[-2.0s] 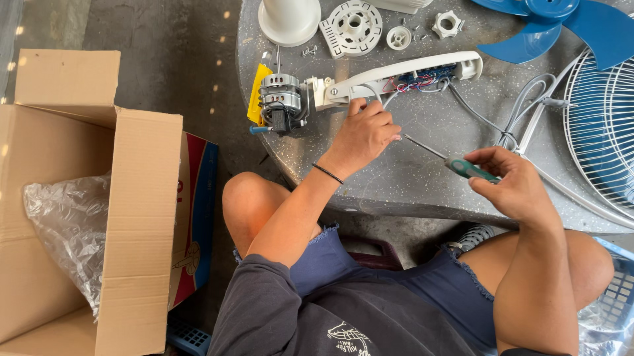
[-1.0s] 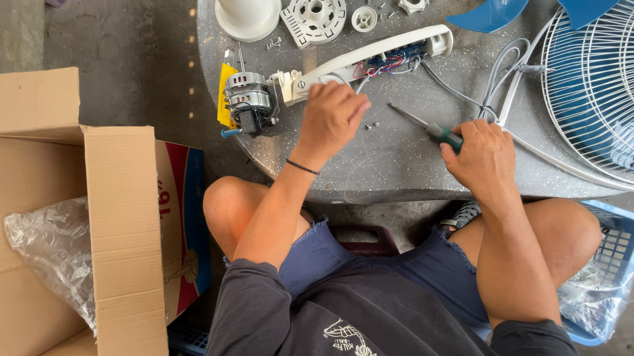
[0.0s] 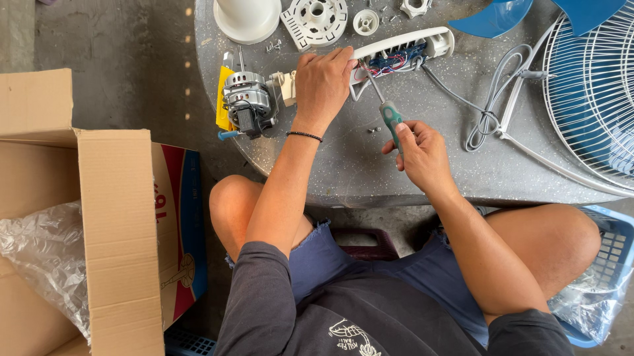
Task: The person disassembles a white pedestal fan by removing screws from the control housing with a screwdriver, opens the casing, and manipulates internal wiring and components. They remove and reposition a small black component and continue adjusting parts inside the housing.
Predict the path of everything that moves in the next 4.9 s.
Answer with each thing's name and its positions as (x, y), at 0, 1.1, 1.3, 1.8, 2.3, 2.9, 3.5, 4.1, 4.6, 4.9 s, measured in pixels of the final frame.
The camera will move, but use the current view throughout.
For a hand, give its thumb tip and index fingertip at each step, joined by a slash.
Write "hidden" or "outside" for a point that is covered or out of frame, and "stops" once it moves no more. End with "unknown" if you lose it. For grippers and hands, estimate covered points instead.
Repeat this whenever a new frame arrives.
green-handled screwdriver: (388, 113) (384, 110) (386, 110) (387, 106) (378, 104) (376, 106) (373, 144) (378, 135) stops
white fan control housing with motor: (352, 59) (353, 58) (352, 57) (352, 57) (353, 55) (351, 57) (347, 90) (354, 70) (357, 62) (356, 60)
left hand: (354, 61)/(351, 52) (355, 60)/(352, 51) (354, 62)/(352, 49) (353, 61)/(350, 49) (354, 61)/(352, 49) (352, 61)/(351, 50) (342, 95)/(339, 89) (349, 75)/(344, 73) (351, 69)/(348, 67) (352, 65)/(347, 66)
right hand: (401, 125)/(392, 132) (402, 119)/(377, 126) (397, 117)/(378, 125) (388, 127)/(406, 110) (371, 130)/(382, 117) (367, 130)/(387, 123) (366, 160)/(386, 150) (371, 152)/(396, 132) (366, 153)/(397, 130) (377, 151)/(396, 137)

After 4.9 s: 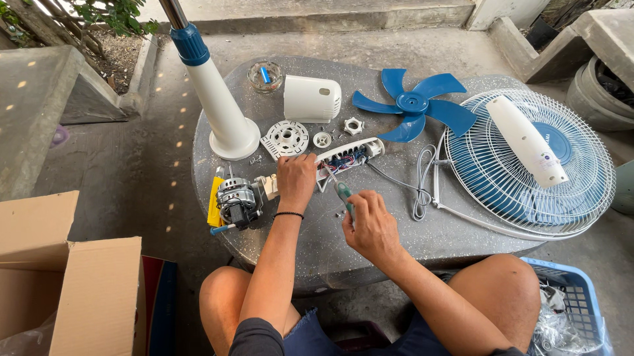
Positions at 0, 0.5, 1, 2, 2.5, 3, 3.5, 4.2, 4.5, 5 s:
green-handled screwdriver: (342, 191) (346, 188) (318, 199) (318, 199) (317, 206) (309, 214) (307, 196) (311, 204) (316, 204) (316, 204)
left hand: (317, 163)/(313, 164) (317, 161)/(315, 161) (320, 161)/(316, 160) (314, 169)/(310, 167) (319, 224)/(307, 222) (300, 230)/(293, 225) (306, 215)/(301, 206) (307, 214)/(309, 208) (328, 180)/(323, 173) (314, 163)/(316, 163)
right hand: (344, 213)/(355, 199) (343, 208)/(360, 191) (353, 199)/(353, 188) (383, 200)/(388, 196) (366, 217)/(371, 205) (366, 221)/(370, 207) (357, 169)/(355, 151) (357, 169)/(353, 156) stops

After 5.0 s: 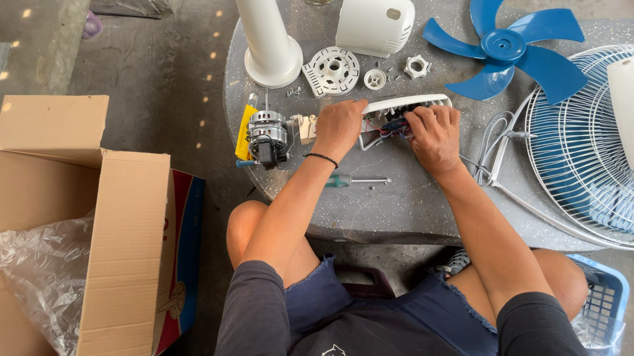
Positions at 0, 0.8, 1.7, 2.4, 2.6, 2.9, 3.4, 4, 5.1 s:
green-handled screwdriver: (347, 180) (352, 207) (364, 216) (484, 164) (477, 164) (519, 163) outside outside (602, 187)
small silver screws: (386, 181) hidden hidden hidden (404, 171) hidden hidden hidden (462, 116)
left hand: (358, 111)/(360, 111) (359, 112)/(362, 106) (370, 123)/(372, 102) (410, 185)/(404, 150) (416, 179)/(419, 164) (405, 173)/(407, 166) (478, 119)/(472, 120) (472, 111)/(469, 114) (380, 189)/(376, 190)
right hand: (415, 130)/(407, 114) (374, 229)/(368, 201) (370, 221)/(355, 211) (497, 162)/(490, 153) (494, 160)/(485, 153) (536, 163)/(525, 153) outside outside (627, 183)/(613, 165)

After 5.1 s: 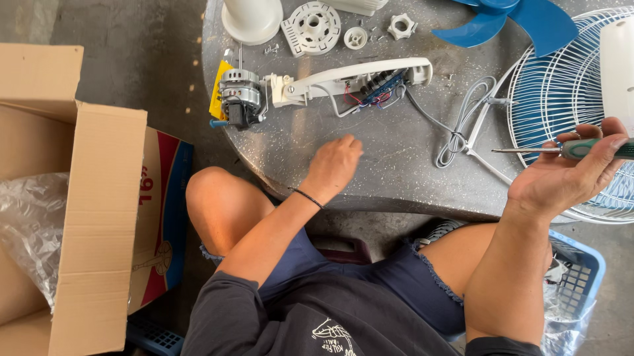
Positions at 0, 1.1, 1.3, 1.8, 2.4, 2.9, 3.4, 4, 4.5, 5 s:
green-handled screwdriver: (580, 149) (462, 143) (385, 165) (378, 144) (390, 154) (405, 150) stops
black and blue push-button switch block: (382, 86) (382, 86) (382, 86) (382, 86) (388, 82) (391, 80) (389, 97) (386, 92) (392, 95) (407, 95)
left hand: (358, 154)/(354, 154) (376, 137)/(378, 131) (341, 119)/(338, 114) (343, 135)/(342, 129) (376, 103)/(381, 83) (382, 91)/(386, 75) (387, 123)/(392, 112) (374, 112)/(368, 91) (383, 116)/(372, 107) (385, 112)/(397, 98)
right hand: (613, 147)/(604, 129) (440, 155)/(448, 142) (386, 172)/(380, 153) (392, 156)/(382, 138) (408, 136)/(412, 123) (408, 144)/(417, 130) (410, 141)/(419, 125) (409, 129)/(415, 117) (395, 119)/(402, 99) (419, 98)/(428, 62)

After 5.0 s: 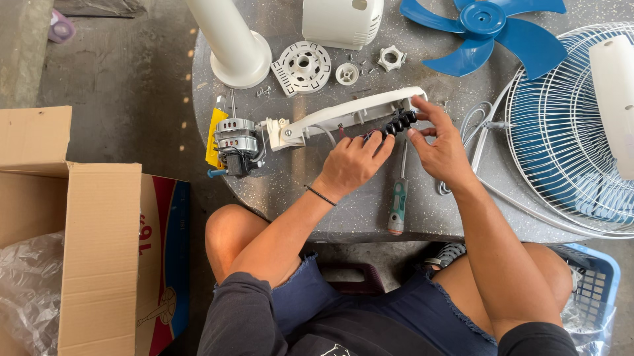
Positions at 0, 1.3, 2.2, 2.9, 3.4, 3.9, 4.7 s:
black and blue push-button switch block: (396, 126) (399, 131) (398, 146) (397, 145) (397, 138) (392, 140) (391, 140)
left hand: (375, 148)/(386, 134) (391, 146)/(392, 128) (396, 162)/(400, 141) (402, 171)/(400, 141) (396, 158)/(398, 137) (391, 142)/(389, 127) (391, 142)/(391, 128)
right hand: (408, 131)/(414, 97) (401, 152)/(408, 137) (412, 140)/(403, 132) (408, 145)/(403, 132) (412, 152)/(405, 129) (398, 164)/(393, 143) (398, 162)/(395, 141)

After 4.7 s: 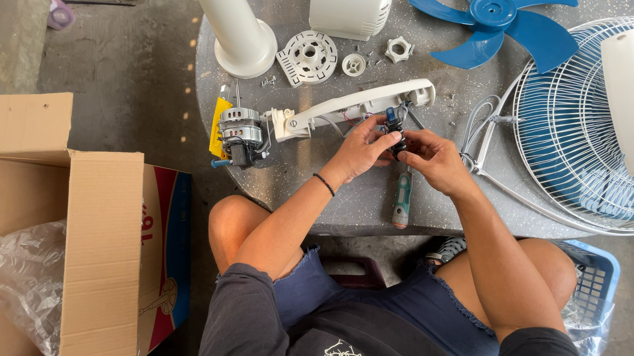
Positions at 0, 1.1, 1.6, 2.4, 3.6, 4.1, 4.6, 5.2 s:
black and blue push-button switch block: (395, 133) (391, 130) (392, 130) (393, 129) (391, 130) (390, 133) (390, 133) (409, 117)
left hand: (396, 136)/(396, 121) (390, 139)/(395, 115) (392, 138)/(395, 118) (395, 146)/(396, 115) (389, 128)/(396, 122) (384, 126)/(391, 116) (380, 130)/(386, 110) (382, 136)/(379, 124)
right hand: (403, 156)/(399, 135) (401, 155)/(398, 137) (403, 156)/(399, 136) (404, 155)/(399, 137) (403, 154)/(398, 134) (402, 157)/(398, 135) (400, 156)/(396, 136) (419, 139)/(426, 115)

